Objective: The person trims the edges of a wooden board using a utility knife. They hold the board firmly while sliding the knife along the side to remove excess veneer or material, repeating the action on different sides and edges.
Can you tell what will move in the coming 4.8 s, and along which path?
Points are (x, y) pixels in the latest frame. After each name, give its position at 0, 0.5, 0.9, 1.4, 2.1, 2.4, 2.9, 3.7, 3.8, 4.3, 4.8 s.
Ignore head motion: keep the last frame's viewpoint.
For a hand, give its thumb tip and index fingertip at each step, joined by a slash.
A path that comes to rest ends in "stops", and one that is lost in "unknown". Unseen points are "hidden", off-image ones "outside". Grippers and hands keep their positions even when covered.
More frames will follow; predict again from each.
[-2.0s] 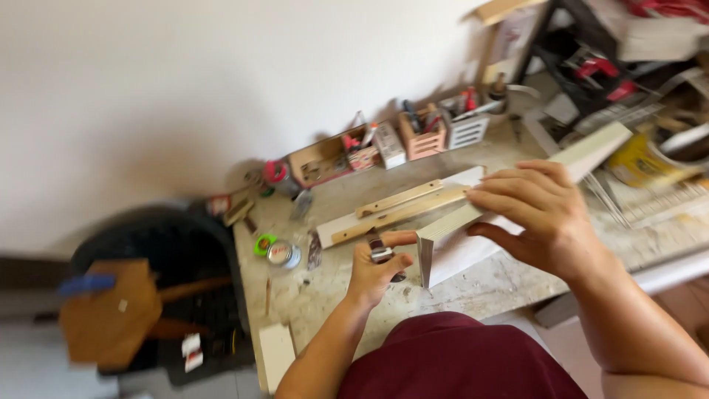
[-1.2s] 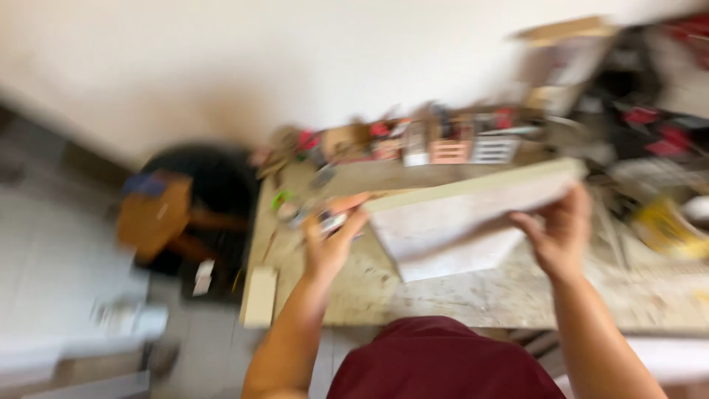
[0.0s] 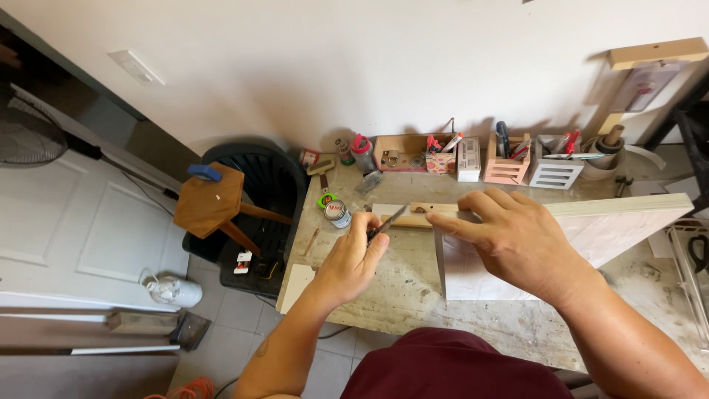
pale wood-grain board: (548, 244) (539, 241) (519, 244) (505, 246) (501, 247) (502, 247) (502, 246) (503, 187) (496, 196) (497, 264) (564, 247)
metal utility knife: (376, 231) (393, 240) (391, 239) (391, 237) (392, 239) (393, 238) (395, 216) (409, 193) (400, 143) (376, 199) (411, 273)
left hand: (384, 234)/(378, 230) (415, 247)/(405, 226) (420, 245)/(407, 227) (417, 242)/(406, 222) (420, 247)/(410, 223) (420, 247)/(410, 221) (425, 223)/(413, 207) (432, 196)/(422, 209) (420, 142)/(416, 153) (389, 189)/(389, 193) (425, 262)/(425, 266)
right hand: (475, 226)/(430, 216) (444, 227)/(449, 208) (445, 221)/(452, 208) (445, 222)/(451, 208) (449, 228)/(469, 199) (450, 230)/(473, 199) (450, 228)/(472, 203) (567, 231)/(561, 233) (570, 185)/(568, 190) (531, 220)/(516, 214) (594, 252)/(577, 261)

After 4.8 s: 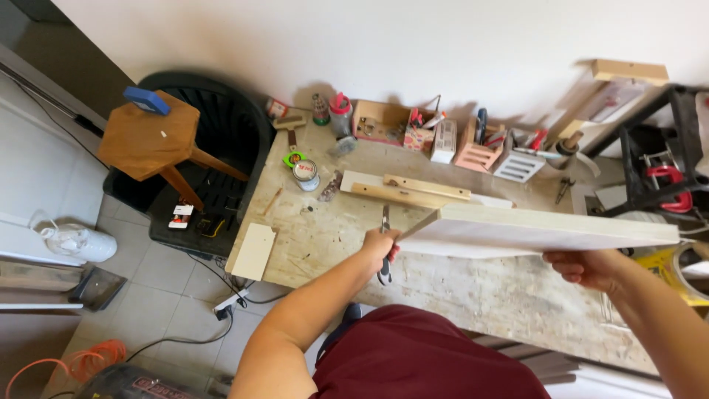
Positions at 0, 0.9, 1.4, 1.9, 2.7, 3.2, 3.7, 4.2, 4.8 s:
pale wood-grain board: (532, 233) (512, 223) (502, 207) (504, 204) (519, 201) (530, 198) stops
metal utility knife: (384, 244) (381, 245) (379, 185) (378, 178) (370, 189) (383, 185) (389, 187) stops
left hand: (400, 235)/(399, 238) (397, 229)/(394, 236) (410, 183)/(411, 165) (409, 178)/(409, 161) (398, 196)/(377, 190) (407, 193)/(385, 183) (412, 192)/(392, 184) stops
right hand: (554, 240)/(538, 247) (423, 205)/(410, 191) (428, 165)/(426, 163) (429, 161)/(417, 163) (427, 184)/(429, 155) (421, 187)/(429, 161) (422, 189)/(431, 167) stops

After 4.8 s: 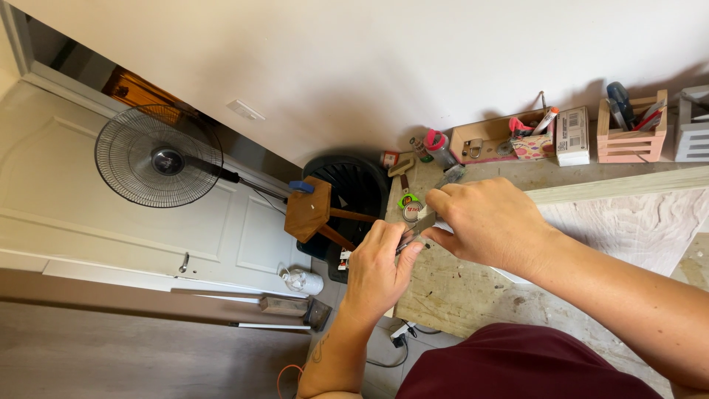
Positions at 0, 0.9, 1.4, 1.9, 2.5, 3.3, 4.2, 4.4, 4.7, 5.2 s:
pale wood-grain board: (587, 224) (583, 229) (582, 229) (581, 231) (575, 236) (572, 229) (559, 228) (565, 227) stops
metal utility knife: (399, 242) (398, 241) (398, 240) (396, 239) (387, 220) (394, 213) (393, 220) (398, 218) (401, 217) (402, 214)
left hand: (421, 243)/(409, 237) (419, 241)/(411, 235) (420, 241)/(411, 233) (421, 240)/(411, 233) (403, 217)/(399, 212) (424, 213)/(424, 210) (397, 209)/(394, 228) (404, 203)/(416, 215) (417, 200)/(435, 198) (417, 201)/(432, 190)
right hand: (436, 235)/(444, 214) (437, 235)/(448, 220) (438, 233)/(452, 222) (438, 232)/(453, 222) (437, 236)/(441, 211) (444, 227)/(444, 213) (438, 222)/(424, 205) (437, 223)/(424, 196) (435, 222)/(433, 212) (435, 222)/(433, 214)

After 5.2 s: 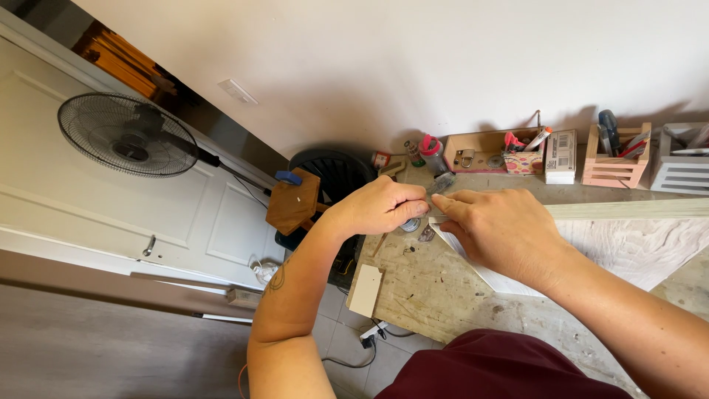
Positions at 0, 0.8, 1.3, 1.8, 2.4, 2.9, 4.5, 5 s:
pale wood-grain board: (576, 242) (573, 243) (573, 242) (570, 241) (571, 242) (570, 244) (474, 251) (486, 332)
metal utility knife: (404, 216) (403, 218) (404, 217) (404, 218) (404, 220) (403, 223) (368, 297) (418, 381)
left hand: (421, 204)/(437, 195) (422, 208)/(439, 200) (423, 205)/(436, 203) (425, 206)/(436, 205) (424, 210)/(438, 202) (422, 212)/(440, 205) (381, 278)/(382, 293) (417, 360)/(419, 378)
right hand: (444, 227)/(441, 219) (446, 227)/(441, 223) (445, 227)/(438, 218) (446, 227)/(441, 220) (446, 227)/(440, 223) (447, 225)/(440, 228) (513, 188)/(508, 163) (478, 282)/(511, 284)

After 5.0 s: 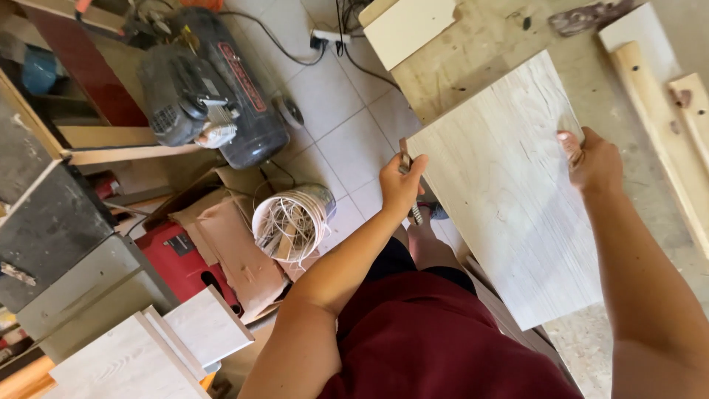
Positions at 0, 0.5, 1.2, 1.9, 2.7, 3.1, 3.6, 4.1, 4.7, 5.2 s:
pale wood-grain board: (518, 188) (522, 177) (514, 160) (527, 158) (521, 154) stops
metal utility knife: (409, 177) (407, 156) (381, 134) (392, 121) (391, 124) (391, 124) (391, 122) (390, 125) (381, 115) (386, 124)
left hand: (424, 158)/(412, 175) (424, 141)/(413, 154) (384, 139)/(371, 142) (393, 119)/(378, 123) (394, 124)/(380, 127) (394, 125)/(381, 127) (391, 122)/(378, 123) (394, 127)/(379, 127) (386, 116)/(372, 118) (398, 125)/(374, 128)
right hand: (564, 130)/(578, 154) (556, 124)/(587, 151) (468, 161)/(476, 113) (475, 152)/(479, 111) stops

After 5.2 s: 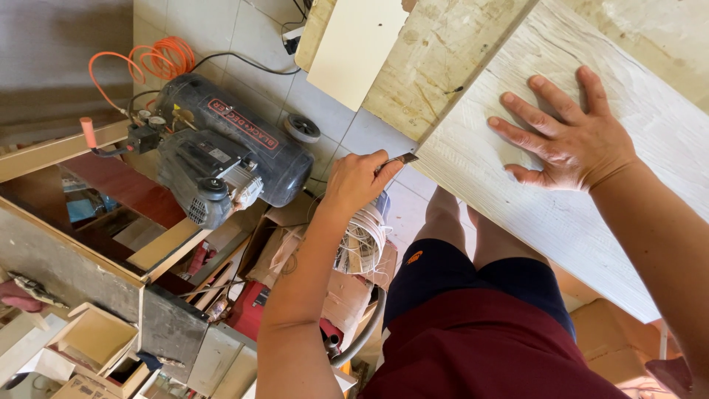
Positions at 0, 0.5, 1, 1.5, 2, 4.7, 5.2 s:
metal utility knife: (385, 165) (384, 167) (388, 167) (401, 171) (408, 175) (586, 304) (606, 331)
left hand: (399, 164)/(374, 174) (400, 167)/(377, 173) (402, 169)/(379, 174) (415, 174)/(389, 178) (422, 179)/(399, 181) (625, 303)/(594, 299) (653, 332)/(627, 325)

